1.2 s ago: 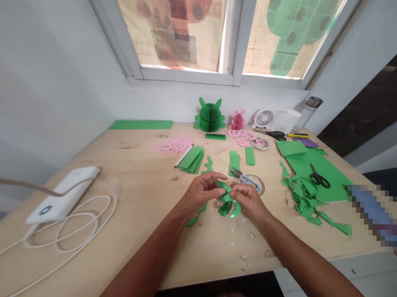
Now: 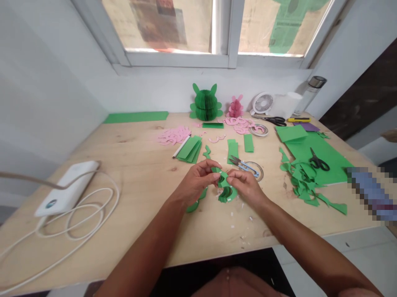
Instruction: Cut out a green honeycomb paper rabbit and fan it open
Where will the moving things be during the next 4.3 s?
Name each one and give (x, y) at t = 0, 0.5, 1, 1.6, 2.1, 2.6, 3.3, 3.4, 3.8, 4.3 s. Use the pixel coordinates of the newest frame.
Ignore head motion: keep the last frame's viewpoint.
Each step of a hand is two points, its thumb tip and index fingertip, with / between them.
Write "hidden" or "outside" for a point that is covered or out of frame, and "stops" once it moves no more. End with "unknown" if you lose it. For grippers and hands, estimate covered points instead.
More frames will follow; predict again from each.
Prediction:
right hand: (226, 178)/(226, 186) (225, 179)/(228, 181) (223, 182)/(226, 163) (224, 185)/(225, 162) (224, 184)/(223, 165) (224, 184)/(223, 166) (224, 184)/(222, 167) (224, 183)/(222, 167) (222, 184)/(219, 171) (223, 184)/(221, 172)

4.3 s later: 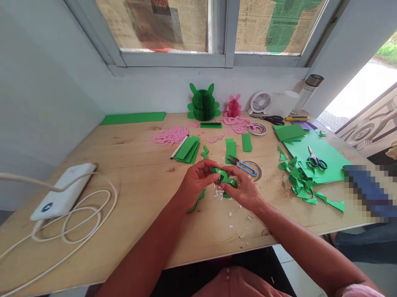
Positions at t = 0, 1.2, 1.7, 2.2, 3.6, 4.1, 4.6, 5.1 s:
left hand: (222, 177)/(219, 169) (228, 180)/(222, 179) (228, 179)/(222, 181) (224, 174)/(220, 177) (222, 175)/(220, 180) (220, 173)/(219, 178) (225, 178)/(221, 170) (223, 179)/(223, 172)
right hand: (221, 184)/(219, 172) (224, 183)/(221, 172) (222, 184)/(220, 173) (223, 182)/(222, 172) (221, 184)/(221, 168) (225, 179)/(223, 170) (227, 175)/(223, 173) (226, 179)/(223, 183)

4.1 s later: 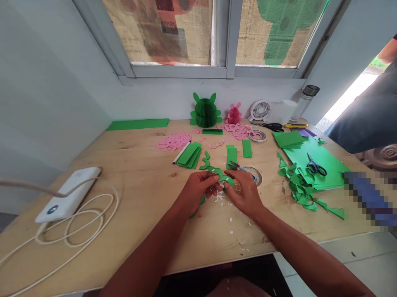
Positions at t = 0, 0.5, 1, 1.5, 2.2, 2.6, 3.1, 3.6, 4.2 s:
left hand: (221, 178)/(220, 183) (226, 182)/(222, 175) (224, 184)/(224, 177) (225, 184)/(225, 177) (225, 179)/(223, 186) (222, 178)/(221, 186) (222, 179)/(220, 186) (220, 175)/(218, 183) (219, 175)/(218, 183)
right hand: (226, 184)/(224, 175) (228, 180)/(224, 178) (226, 183)/(224, 188) (226, 183)/(225, 190) (227, 184)/(225, 182) (226, 182)/(223, 178) (225, 181)/(227, 183) (228, 178)/(226, 182) (228, 176)/(226, 184)

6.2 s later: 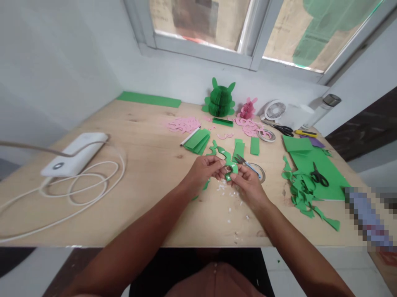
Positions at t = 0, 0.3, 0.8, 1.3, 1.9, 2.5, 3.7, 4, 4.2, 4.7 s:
left hand: (228, 164)/(226, 169) (231, 164)/(227, 171) (236, 177)/(232, 178) (237, 178)/(233, 176) (228, 163)/(221, 158) (229, 164)/(222, 160) (224, 163)/(220, 159) (224, 163)/(220, 160) (223, 163)/(220, 159) (228, 164)/(223, 160)
right hand: (230, 175)/(230, 172) (234, 170)/(233, 175) (238, 169)/(235, 173) (240, 174)/(236, 171) (241, 175)/(234, 171) (241, 171)/(236, 180) (239, 170)/(232, 168) (228, 173)/(227, 166) (230, 169)/(227, 169) (233, 167)/(230, 171)

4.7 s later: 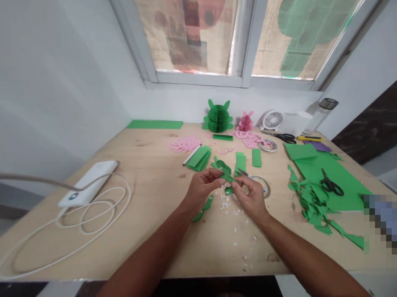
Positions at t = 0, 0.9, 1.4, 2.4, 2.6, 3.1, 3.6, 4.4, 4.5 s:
right hand: (233, 183)/(230, 188) (235, 182)/(233, 185) (234, 181)/(232, 186) (228, 185)/(228, 191) (229, 184)/(231, 191) (227, 192)/(223, 184) (225, 192)/(223, 191) (220, 197)/(228, 202) (219, 198)/(226, 203)

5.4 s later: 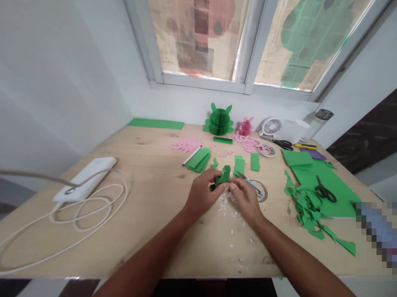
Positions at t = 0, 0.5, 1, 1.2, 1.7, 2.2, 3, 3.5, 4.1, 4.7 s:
curved green honeycomb paper cutout: (223, 177) (226, 183) (226, 184) (227, 184) (229, 186) (226, 188) (225, 190) (226, 192) stops
left hand: (225, 185)/(224, 180) (229, 191)/(233, 178) (226, 189)/(231, 179) (227, 190)/(231, 178) (230, 189)/(231, 176) (225, 187)/(227, 174) (225, 185)/(224, 169) (225, 185)/(229, 184) stops
right hand: (230, 186)/(226, 185) (231, 186)/(235, 192) (231, 185)/(233, 192) (232, 183)/(233, 191) (234, 181)/(234, 191) (232, 182)/(233, 191) (230, 186)/(231, 192) (229, 187)/(232, 194) (228, 191)/(232, 198) (228, 190)/(231, 197)

